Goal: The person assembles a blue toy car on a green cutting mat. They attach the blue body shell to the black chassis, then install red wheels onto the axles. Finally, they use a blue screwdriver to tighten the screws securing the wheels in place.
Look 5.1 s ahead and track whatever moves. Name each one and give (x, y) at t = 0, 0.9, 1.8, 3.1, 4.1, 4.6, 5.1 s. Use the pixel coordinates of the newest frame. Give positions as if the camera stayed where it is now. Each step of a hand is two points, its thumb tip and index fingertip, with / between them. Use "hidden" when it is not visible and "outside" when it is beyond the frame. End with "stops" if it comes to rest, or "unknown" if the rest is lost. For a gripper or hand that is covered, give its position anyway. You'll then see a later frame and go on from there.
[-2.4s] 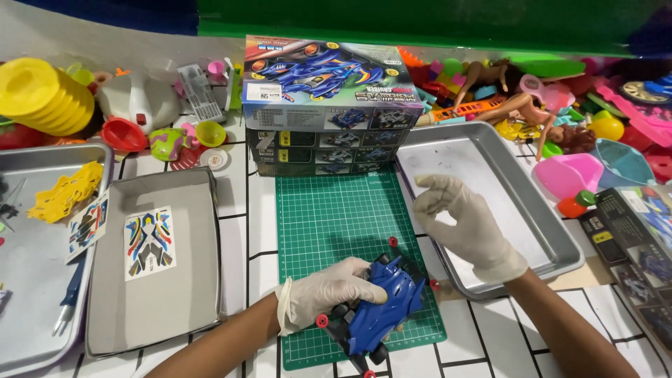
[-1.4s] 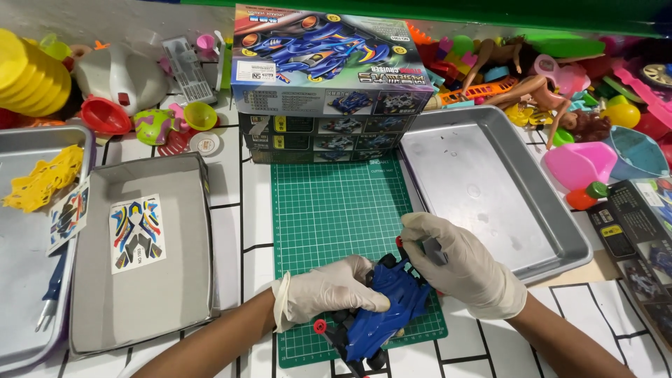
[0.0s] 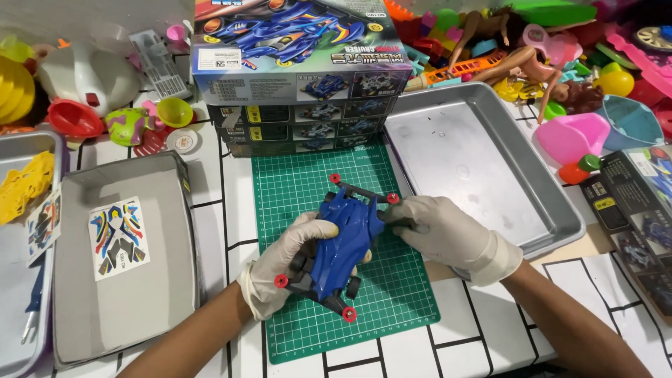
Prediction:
blue toy car with red rollers: (341, 247) (355, 307) stops
left hand: (355, 225)/(351, 210) (366, 296)/(364, 297) (363, 297)/(343, 289) (362, 301)/(356, 270) (363, 302)/(354, 270) (362, 303)/(357, 286) (363, 305)/(358, 285)
right hand: (399, 229)/(389, 217) (397, 218)/(393, 202) (390, 235)/(388, 228) (398, 236)/(391, 246) (391, 240)/(389, 240) (399, 237)/(392, 243) (395, 239)/(394, 243)

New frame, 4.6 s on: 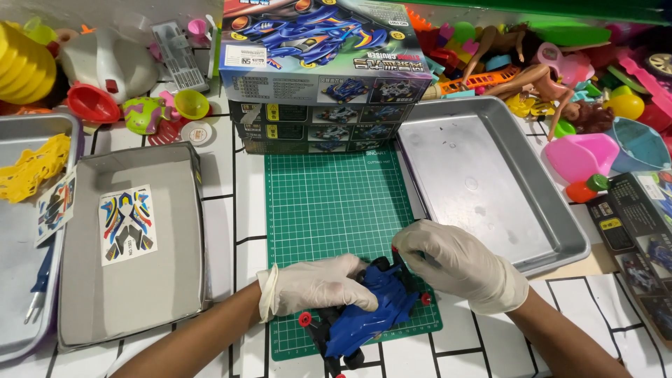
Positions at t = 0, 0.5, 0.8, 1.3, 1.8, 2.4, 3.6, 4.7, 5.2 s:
blue toy car with red rollers: (369, 310) (369, 309) (369, 309) (368, 309) (368, 311) (369, 235) (352, 214) stops
left hand: (374, 307)/(367, 290) (375, 309)/(367, 289) (376, 310)/(370, 287) (376, 308)/(370, 291) (378, 309)/(371, 286) (368, 227)/(378, 216) (357, 221)/(359, 210) stops
right hand: (412, 244)/(405, 250) (406, 245)/(407, 250) (410, 246)/(405, 252) (407, 252)/(401, 256) (409, 247)/(406, 257) (469, 131)/(455, 131) (371, 265)/(376, 263) (367, 271)/(368, 272) (367, 274)/(369, 278)

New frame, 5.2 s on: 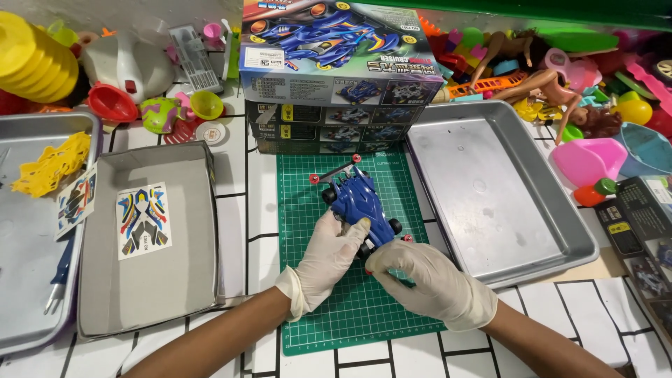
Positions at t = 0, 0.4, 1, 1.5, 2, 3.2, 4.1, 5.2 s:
blue toy car with red rollers: (361, 210) (361, 210) (361, 210) (362, 209) (362, 210) (364, 230) stops
blue-handled screwdriver: (60, 274) (60, 274) (60, 274) (60, 274) (60, 274) (60, 274) hidden (431, 215)
left hand: (368, 219)/(368, 207) (369, 220)/(369, 205) (368, 219)/(368, 204) (369, 218)/(370, 204) (370, 219)/(369, 205) (363, 235)/(333, 237) (70, 262)/(69, 256) (387, 240)/(394, 217)
right hand: (377, 269)/(379, 273) (373, 273)/(373, 266) (378, 270)/(374, 273) (379, 273)/(371, 268) (378, 269)/(378, 281) (392, 253)/(377, 227) (395, 242)/(384, 222) (433, 221)/(420, 215)

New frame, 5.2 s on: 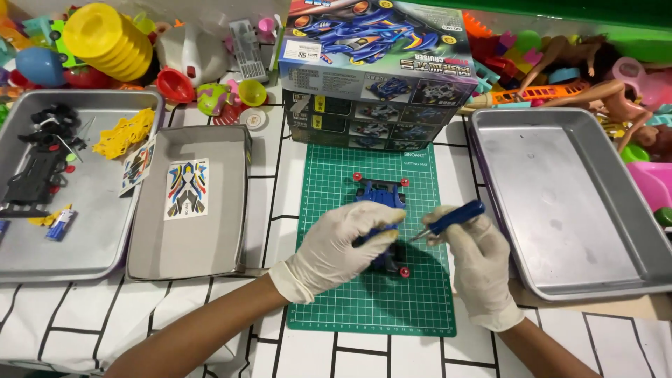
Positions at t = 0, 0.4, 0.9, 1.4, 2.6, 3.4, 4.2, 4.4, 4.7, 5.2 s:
blue-handled screwdriver: (449, 219) (435, 150) (425, 152) (423, 155) (432, 246) (423, 255) (379, 237) (377, 244) (376, 242) (369, 142)
left hand: (394, 235)/(404, 213) (376, 228)/(368, 196) (374, 228)/(368, 197) (375, 228)/(369, 198) (375, 232)/(370, 193) (374, 232)/(369, 191) (365, 224)/(369, 187) (365, 221)/(370, 188) (365, 221)/(371, 188) (370, 227)/(359, 185)
right hand: (448, 225)/(436, 217) (427, 162)/(461, 119) (420, 161)/(446, 122) (414, 165)/(443, 124) (426, 256)/(451, 226) (410, 261)/(429, 225) (368, 243)/(377, 207) (366, 250)/(375, 218) (367, 244)/(368, 215) (361, 146)/(369, 103)

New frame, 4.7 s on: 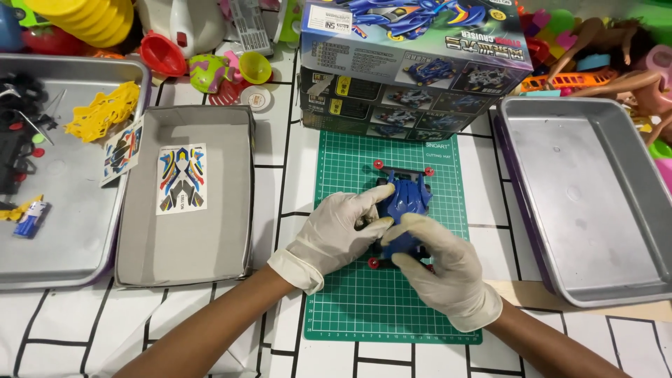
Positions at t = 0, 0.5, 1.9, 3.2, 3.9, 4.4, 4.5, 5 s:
blue-handled screwdriver: (399, 245) (394, 133) (389, 135) (441, 149) (418, 257) (55, 221) (48, 220) hidden
left hand: (389, 222)/(394, 185) (395, 229)/(382, 181) (395, 229)/(383, 184) (394, 225)/(383, 182) (416, 247)/(408, 250) (69, 222)/(50, 228) (65, 224)/(50, 242) (119, 162)/(126, 139)
right hand: (397, 252)/(406, 223) (391, 139)/(408, 90) (390, 144)/(408, 95) (423, 149)/(444, 138) (418, 255)/(420, 249) (446, 218)/(439, 217) stops

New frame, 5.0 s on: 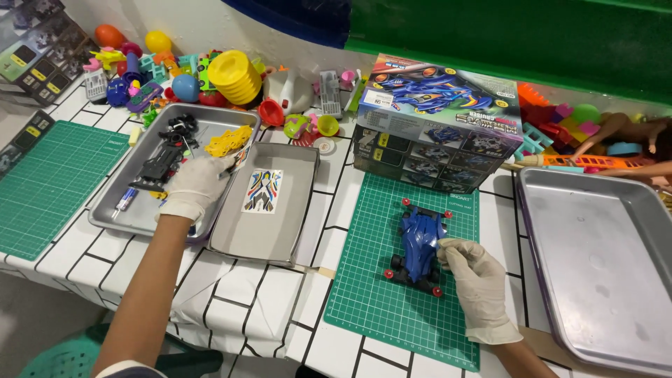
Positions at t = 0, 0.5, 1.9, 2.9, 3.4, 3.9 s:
blue toy car with red rollers: (419, 246) (419, 246) (457, 256) (402, 263) stops
sticker sheet with black and red decals: (236, 161) (213, 176) stops
gray cardboard box bottom with decal sheet: (266, 202) (266, 202) (266, 202) (413, 266) stops
left hand: (226, 174)/(233, 161) (213, 198)/(193, 188) (387, 357)/(374, 294) (383, 354)/(358, 275) stops
right hand: (450, 251)/(443, 247) (449, 246)/(451, 231) (434, 251)/(472, 217) (413, 289)/(424, 257) (413, 299)/(422, 268) (382, 279)/(419, 250)

